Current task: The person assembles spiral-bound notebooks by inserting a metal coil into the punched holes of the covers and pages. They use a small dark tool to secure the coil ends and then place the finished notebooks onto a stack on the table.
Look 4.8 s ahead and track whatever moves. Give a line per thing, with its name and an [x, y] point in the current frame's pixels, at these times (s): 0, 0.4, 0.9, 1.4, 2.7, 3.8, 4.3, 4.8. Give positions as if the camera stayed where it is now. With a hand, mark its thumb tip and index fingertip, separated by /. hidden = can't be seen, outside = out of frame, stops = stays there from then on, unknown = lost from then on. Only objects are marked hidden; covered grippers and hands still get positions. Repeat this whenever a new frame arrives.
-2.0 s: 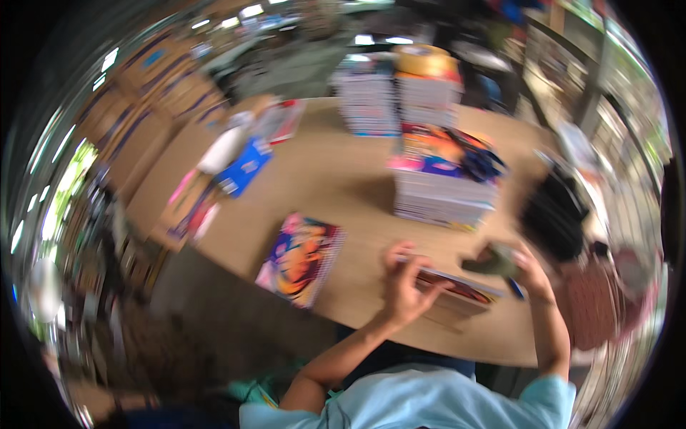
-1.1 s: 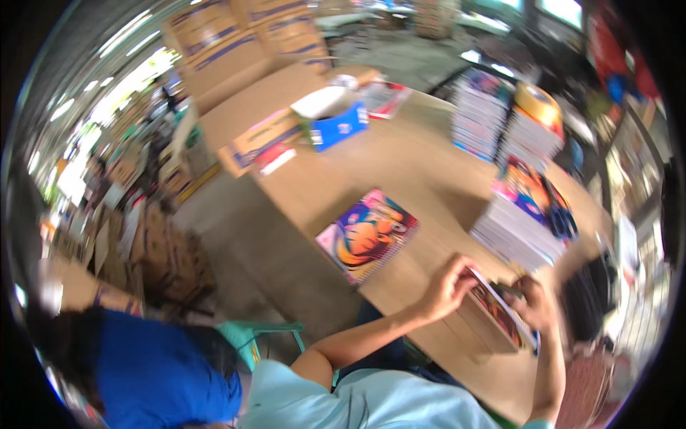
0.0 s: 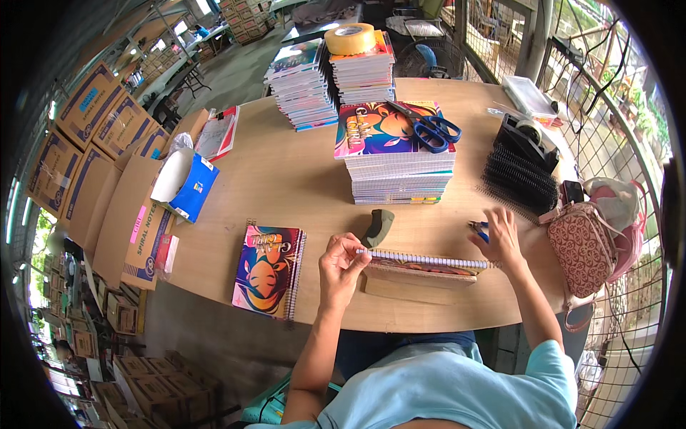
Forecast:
blue-handled cutting pliers: [479, 228] [431, 222] [381, 244] [467, 225] [485, 226] stops
colorful illustrated notebook: [418, 266] [417, 263] [420, 264] [360, 231] [269, 269] stops
colorful illustrated notebook: [388, 129] [388, 129] [388, 129] [388, 129] [271, 131] [318, 259] [388, 261] [383, 261]
metal spiral coil: [429, 260] [428, 257] [436, 259] hidden [295, 275] stops
left hand: [372, 255]/[364, 247] [371, 253]/[357, 230] [375, 251]/[354, 224] [305, 238]/[306, 214] [220, 175]/[210, 175] [303, 267]/[284, 248] [350, 277]/[332, 248] [443, 258]/[447, 245]
right hand: [473, 238]/[485, 211] [438, 230]/[434, 205] [401, 245]/[400, 228] [476, 226]/[482, 209] [394, 162]/[408, 110] [373, 255]/[368, 244] [457, 241]/[451, 222] [467, 235]/[466, 225]

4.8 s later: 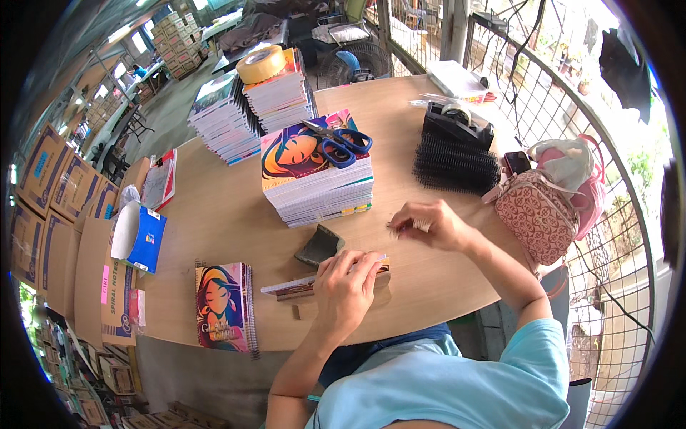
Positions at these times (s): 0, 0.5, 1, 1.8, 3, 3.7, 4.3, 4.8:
dark green rubber pad: [320, 246] [320, 246] [320, 246] [352, 244] [369, 245] [336, 249] [310, 251] [285, 269]
colorful illustrated notebook: [316, 282] [317, 282] [317, 284] [321, 285] [340, 284] [342, 284] [336, 281] [336, 283]
metal spiral coil: [402, 228] [422, 243] [414, 256] [429, 271] [403, 264] [382, 264] [352, 270] [345, 272]
left hand: [378, 267]/[378, 254] [374, 267]/[373, 259] [375, 271]/[373, 256] [400, 279]/[391, 271] [334, 281]/[315, 277] [329, 283]/[304, 271] [295, 286]/[279, 279] [283, 283]/[252, 266]
right hand: [400, 237]/[396, 228] [392, 260]/[388, 252] [396, 272]/[394, 258] [362, 255]/[351, 236] [371, 235]/[370, 237] [343, 251]/[338, 247] [316, 267]/[312, 254] [289, 266]/[303, 257]

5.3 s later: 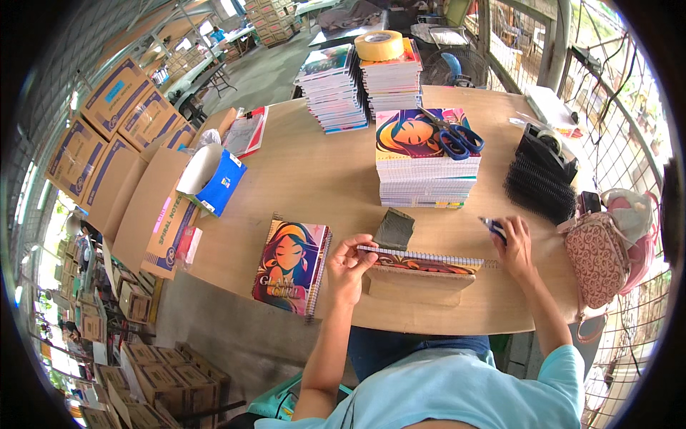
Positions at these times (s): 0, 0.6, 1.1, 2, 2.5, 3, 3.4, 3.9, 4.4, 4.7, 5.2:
blue-handled cutting pliers: [494, 227] [361, 211] [463, 211] [499, 232] stops
colorful illustrated notebook: [417, 263] [418, 267] [411, 267] [292, 270] [295, 265] stops
colorful illustrated notebook: [421, 134] [421, 134] [421, 134] [421, 134] [404, 131] [374, 168] [319, 246] [421, 261] [438, 256] [418, 263] [418, 261]
metal spiral coil: [429, 256] [433, 259] [421, 258] [318, 274] stops
metal spiral coil: hidden hidden hidden hidden hidden hidden hidden hidden [520, 208] [497, 239] [503, 256]
left hand: [377, 257]/[366, 237] [378, 250]/[359, 224] [353, 256]/[349, 248] [326, 210]/[320, 200] [376, 140]/[365, 140] [338, 141]/[351, 93] [298, 266]/[290, 252] [377, 288]/[350, 259] [456, 281]/[447, 250] [473, 262]/[475, 254] [473, 262]/[474, 256]
right hand: [493, 237]/[499, 220] [391, 241]/[386, 237] [467, 222]/[467, 207] [453, 266]/[451, 231] [442, 141]/[443, 126] [405, 152]/[388, 118] [367, 253]/[379, 248] [457, 267]/[467, 237] [518, 211]/[519, 208] [498, 245]/[495, 233] [490, 259]/[484, 250]

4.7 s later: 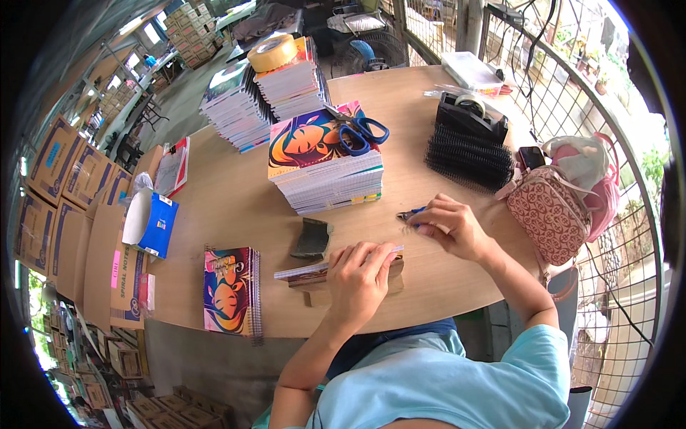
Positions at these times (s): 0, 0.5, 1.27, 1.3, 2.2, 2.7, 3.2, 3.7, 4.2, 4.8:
dark green rubber pad: [311, 238] [311, 238] [311, 238] [311, 238] [394, 215] [400, 238] [387, 248] [366, 231] [350, 242] [314, 246]
colorful illustrated notebook: [332, 270] [332, 268] [332, 270] [332, 270] [333, 277] [345, 274] [345, 275] [360, 267] [350, 270] [337, 277]
metal spiral coil: [418, 225] [427, 243] [448, 246] [453, 242] [440, 271] [438, 266] [405, 263] [403, 256] [388, 258] [375, 260]
left hand: [394, 257]/[393, 248] [393, 256]/[392, 251] [391, 262]/[387, 244] [391, 263]/[387, 245] [407, 279]/[400, 265] [372, 271]/[362, 259] [352, 272]/[311, 264] [363, 269]/[321, 256] [317, 263]/[299, 251] [315, 267]/[279, 246]
right hand: [421, 232]/[414, 220] [414, 248]/[403, 241] [404, 267]/[408, 253] [403, 268]/[407, 254] [393, 221]/[383, 214] [402, 248]/[394, 242] [389, 244]/[377, 241] [373, 250]/[370, 237] [357, 235]/[352, 237] [320, 244]/[334, 242]

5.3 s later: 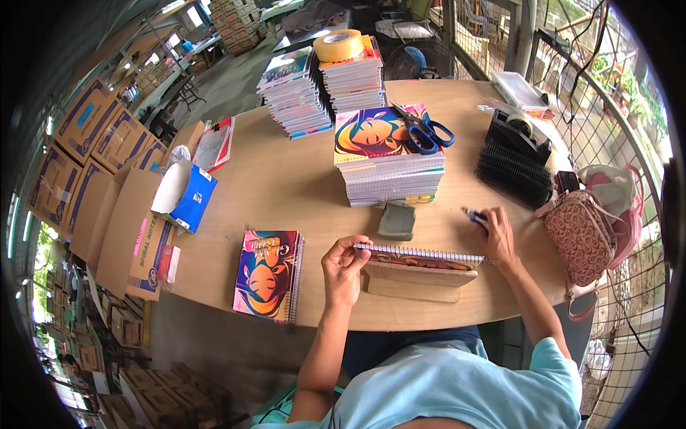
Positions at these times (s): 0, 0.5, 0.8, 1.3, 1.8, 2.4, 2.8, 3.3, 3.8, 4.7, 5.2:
blue-handled cutting pliers: [477, 218] [363, 195] [380, 240] [467, 224] stops
colorful illustrated notebook: [418, 260] [418, 264] [415, 261] [299, 235] [269, 274] stops
colorful illustrated notebook: [383, 133] [383, 133] [383, 133] [383, 133] [383, 133] [366, 130] [313, 131] [307, 242] [326, 249] [378, 256] [378, 258]
metal spiral coil: [426, 252] [428, 256] [424, 254] [254, 241] [241, 257] stops
blue-handled scissors: [423, 130] [423, 130] [423, 130] [423, 130] [423, 130] [404, 123] [410, 128] [417, 135] stops
left hand: [368, 250]/[361, 236] [370, 246]/[353, 224] [371, 247]/[348, 223] [249, 239]/[247, 228] [235, 267]/[232, 264] [328, 138]/[317, 141] [275, 108]/[283, 98] [302, 274]/[289, 263] [317, 268]/[295, 251] [353, 274]/[334, 252] [434, 253]/[429, 235]
right hand: [474, 225]/[481, 207] [382, 235]/[371, 226] [399, 241]/[407, 234] [468, 242]/[470, 216] [442, 274]/[439, 245] [392, 148]/[389, 129] [362, 147]/[347, 72] [363, 244]/[373, 243] [386, 250]/[388, 242] [463, 233]/[462, 209] [480, 199]/[474, 187]

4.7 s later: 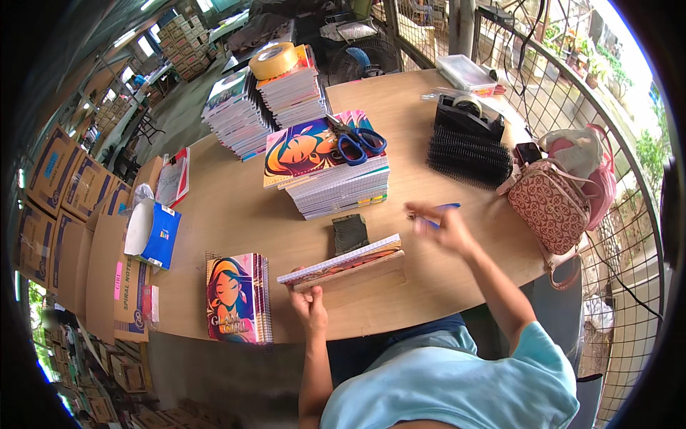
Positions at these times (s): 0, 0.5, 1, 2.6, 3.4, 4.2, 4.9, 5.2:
dark green rubber pad: [349, 233] [349, 233] [349, 233] [414, 245] [396, 227] [368, 238] [334, 241] [320, 246]
colorful illustrated notebook: [343, 264] [337, 267] [339, 264] [352, 271] [358, 269] [360, 272] [354, 267] [353, 271]
metal spiral coil: hidden [437, 186] [422, 231] [441, 255] [422, 249] [406, 256] [376, 257] [370, 261]
left hand: [321, 285]/[300, 265] [393, 254]/[385, 237] [390, 249]/[387, 241] [389, 270]/[378, 259] [365, 262]/[332, 252] [360, 272]/[318, 254] [311, 274]/[297, 266] [310, 274]/[274, 254]
right hand: [427, 228]/[422, 203] [438, 190]/[430, 179] [411, 236]/[406, 229] [412, 246]/[396, 244] [403, 228]/[385, 235] [367, 247]/[356, 249] [335, 258]/[339, 250] [318, 250]/[323, 246]

